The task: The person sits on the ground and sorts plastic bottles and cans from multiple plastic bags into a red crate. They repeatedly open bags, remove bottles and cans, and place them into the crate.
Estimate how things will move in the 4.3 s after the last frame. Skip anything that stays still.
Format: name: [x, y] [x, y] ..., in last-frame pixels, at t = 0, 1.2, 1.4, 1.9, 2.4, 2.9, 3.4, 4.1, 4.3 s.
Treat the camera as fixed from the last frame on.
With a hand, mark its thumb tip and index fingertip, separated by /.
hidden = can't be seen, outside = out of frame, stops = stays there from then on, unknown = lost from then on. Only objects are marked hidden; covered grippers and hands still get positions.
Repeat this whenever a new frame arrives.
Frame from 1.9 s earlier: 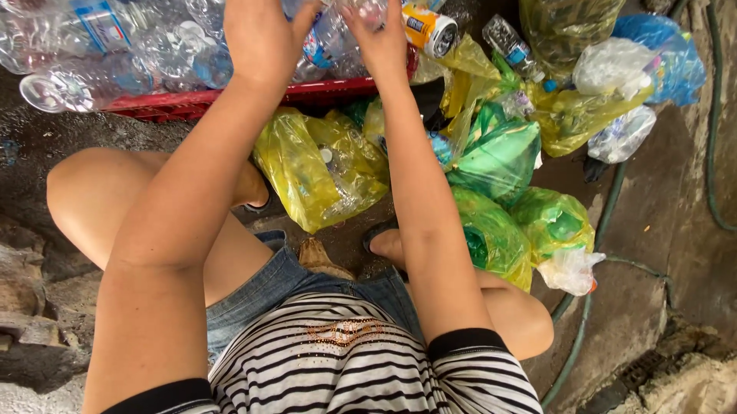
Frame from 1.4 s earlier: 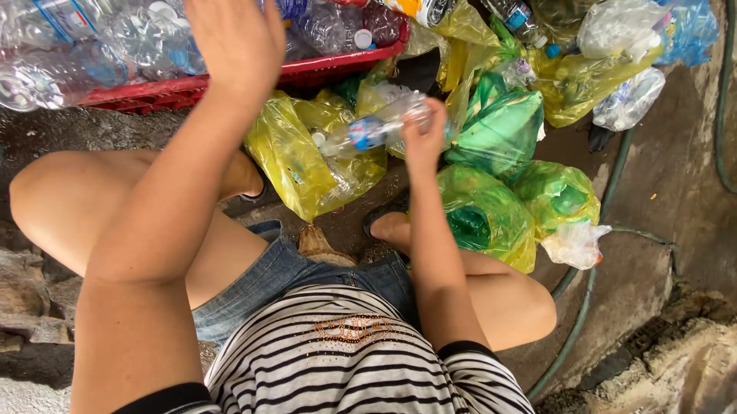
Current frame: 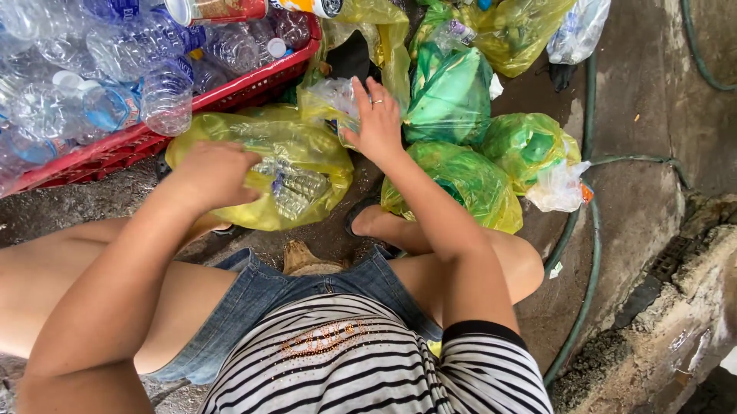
yellow plastic bag of wrappers and scraps: [351, 80] [437, 25] [416, 36] [407, 37] [439, 16] [451, 47] [449, 69] [512, 36] [492, 38]
crumpled light green plastic bag: [440, 23] [440, 23] [440, 23] [430, 22] outside [377, 93] [438, 81] [546, 39] [559, 29]
full teal-green plastic bag: [449, 94] [449, 94] [449, 94] [449, 94] [449, 94] [449, 94] [432, 120] [465, 100] [526, 132]
left hand: [255, 195]/[255, 160] [340, 133]/[330, 99] [326, 127]/[311, 93] [329, 129]/[316, 90] [352, 121]/[330, 67] [360, 151]/[334, 88] [354, 131]/[340, 77] [443, 71]/[429, 18] [451, 32]/outside
right hand: [343, 128]/[355, 95] [422, 50]/[423, 28] [413, 54]/[409, 30] [414, 59]/[416, 57] outside [360, 136]/[353, 106] [444, 111]/[446, 92] [526, 115]/[522, 117] [560, 140]/[550, 147]

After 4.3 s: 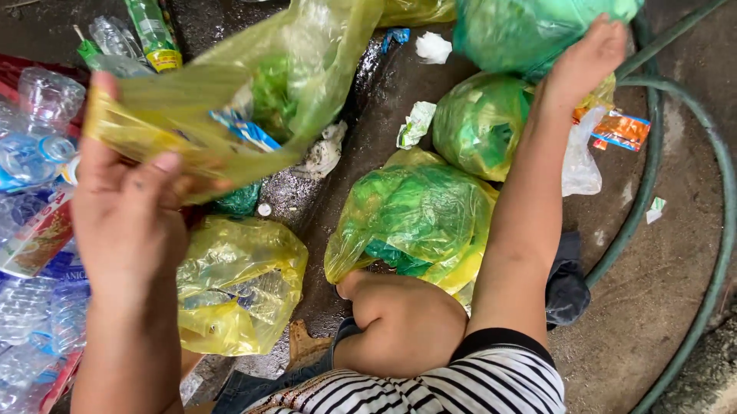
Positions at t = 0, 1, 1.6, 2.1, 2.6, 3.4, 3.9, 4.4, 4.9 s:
yellow plastic bag of wrappers and scraps: [259, 98] [218, 84] [225, 76] [247, 62] [223, 76] [212, 69] [193, 84] [331, 72] [349, 76]
crumpled light green plastic bag: [274, 92] [203, 85] [204, 79] hidden hidden hidden hidden hidden hidden
full teal-green plastic bag: [536, 25] outside stops
bunch of white wrappers and black scrap: [322, 149] [308, 156] [316, 113] [149, 71] [176, 40] [174, 33] [99, 26] [208, 77] [298, 90]
small purple and white wrapper: outside outside outside outside [318, 23] [415, 57] [137, 80] hidden hidden
pink face mask with dark green plastic: [237, 200] [237, 200] [237, 200] [237, 200] [237, 200] [237, 200] [237, 200] [237, 200] [264, 143]
left hand: [178, 161]/[118, 84] [136, 147]/[75, 107] [177, 167]/[122, 109] [229, 206]/[189, 138] [168, 197]/[118, 139] [161, 169]/[102, 112] [192, 174]/[134, 111] [323, 218]/[306, 161] [267, 168]/[283, 138]
right hand: [593, 17]/[580, 35] [342, 160]/[339, 161] [363, 116]/[361, 113] [282, 127]/[254, 110] [327, 49]/[319, 42] [421, 78]/[433, 58] [271, 109]/[255, 28] outside [472, 8]/[477, 17]

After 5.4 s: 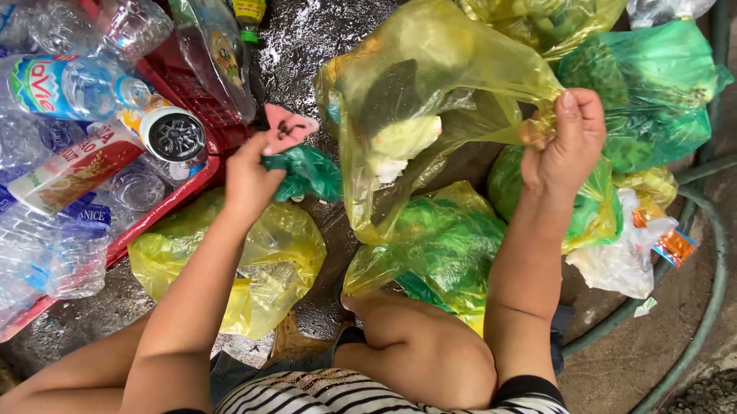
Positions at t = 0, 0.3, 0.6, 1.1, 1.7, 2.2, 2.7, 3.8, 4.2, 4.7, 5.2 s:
yellow plastic bag of wrappers and scraps: [420, 109] [412, 92] [394, 109] [390, 121] [387, 116] [398, 119] [429, 123] [446, 113] [427, 85] stops
pink face mask with dark green plastic: [295, 149] [363, 133] [401, 118] [358, 148] [375, 145] [351, 142] [367, 140] [413, 133] [423, 83] stops
clear plastic bag with a cup: [219, 58] [219, 58] [219, 58] [219, 58] [301, 98] [425, 124] [426, 127] hidden hidden hidden hidden
bottle with green and yellow label: [249, 14] [249, 14] [249, 14] [249, 14] [249, 14] [249, 14] [249, 14] [249, 14] outside [306, 150] [302, 142]
clear bottle with blue label: [198, 4] [198, 4] [198, 4] [198, 4] [198, 4] [198, 4] [198, 4] [198, 4] outside [227, 113] [189, 110]
green drink carton with straw: [163, 3] [163, 3] [163, 3] [163, 3] [163, 3] [163, 3] [163, 3] [163, 3] [163, 3] outside outside
left hand: [281, 166]/[276, 137] [344, 152]/[336, 132] [406, 143]/[413, 130] [300, 116]/[279, 83] [274, 169]/[280, 128] [399, 156]/[422, 125] [367, 162]/[374, 165] [305, 93]/[295, 97] [309, 68]/[298, 75] [356, 193]/[343, 191] [327, 194]/[312, 187]
right hand: [569, 95]/[564, 101] [507, 88]/[505, 84] [521, 104]/[514, 94] [522, 128]/[523, 98] [484, 121]/[470, 102] [544, 115]/[503, 89] [639, 131]/[615, 117] [627, 130]/[639, 115] [541, 119]/[548, 99] [205, 45]/[185, 21] [282, 25]/[282, 16]

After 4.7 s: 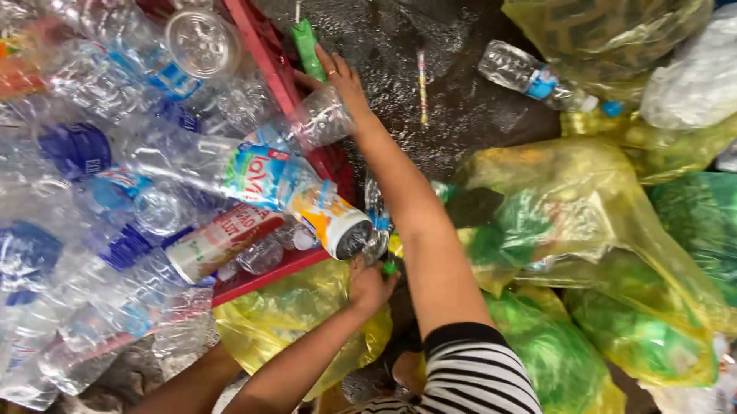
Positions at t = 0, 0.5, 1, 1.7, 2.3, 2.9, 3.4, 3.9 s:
bottle with green and yellow label: [397, 241] [389, 227] [364, 214] [377, 150] stops
clear bottle with blue label: [377, 213] [363, 208] [320, 244] [226, 396] [267, 275] [283, 269] [263, 281] [187, 229]
green drink carton with straw: [309, 49] [393, 82] [574, 211] stops
left hand: [397, 274]/[381, 266] [369, 267]/[353, 255] [339, 251]/[326, 235] [215, 356]/[193, 330] [205, 204]/[215, 202] [199, 179]/[222, 200] [183, 185]/[194, 188] [228, 239]/[194, 210]
right hand: [309, 104]/[299, 79] [399, 117]/[403, 111] [488, 205]/[519, 190] [336, 299]/[299, 283] [341, 289]/[363, 257] [336, 304]/[362, 271] [311, 301]/[334, 274] [198, 248]/[151, 217]

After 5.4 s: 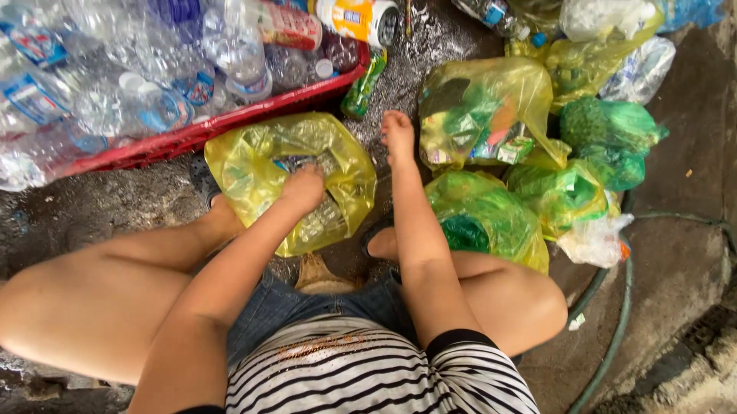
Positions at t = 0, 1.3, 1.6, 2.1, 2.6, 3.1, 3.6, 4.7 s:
yellow plastic bag of bottles: [290, 178] [284, 229] stops
bottle with green and yellow label: [364, 84] [353, 156] [302, 177] [180, 149] [183, 164] [174, 158] [181, 148] hidden
left hand: [321, 194]/[317, 169] [309, 213]/[299, 172] [262, 243]/[247, 202] [129, 243]/[91, 195] [110, 197]/[170, 207] [102, 206]/[151, 209] [195, 182]/[128, 172] unknown
right hand: [384, 113]/[384, 112] [418, 155]/[398, 152] [343, 158]/[351, 166] [224, 104]/[248, 107] [205, 138]/[190, 143] [175, 108]/[194, 99] [219, 113]/[207, 45] [269, 101]/[279, 61]

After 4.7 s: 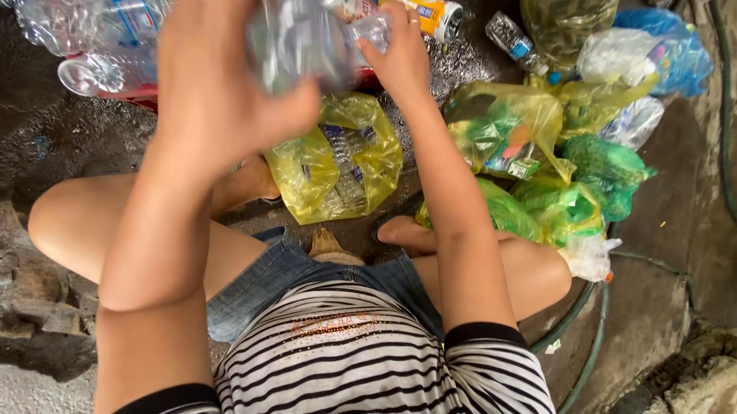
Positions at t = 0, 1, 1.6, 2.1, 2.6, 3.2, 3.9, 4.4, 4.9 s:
yellow plastic bag of wrappers and scraps: [502, 129] [502, 129] [502, 129] [497, 157] [494, 176] [502, 184] [511, 183] [494, 170] [487, 194]
pink face mask with dark green plastic: [504, 138] [504, 138] [504, 138] [504, 138] [504, 138] [530, 190] [555, 176] hidden hidden
bottle with green and yellow label: hidden [300, 65] [307, 69] [392, 87] [481, 107] stops
green drink carton with straw: [521, 166] [521, 166] [521, 166] [521, 166] [521, 166] [554, 215] [573, 194] hidden hidden
clear ribbed plastic bottle: [305, 40] hidden [345, 99] stops
right hand: [362, 41]/[386, 5] [335, 102]/[343, 72] [394, 141]/[400, 134] unknown

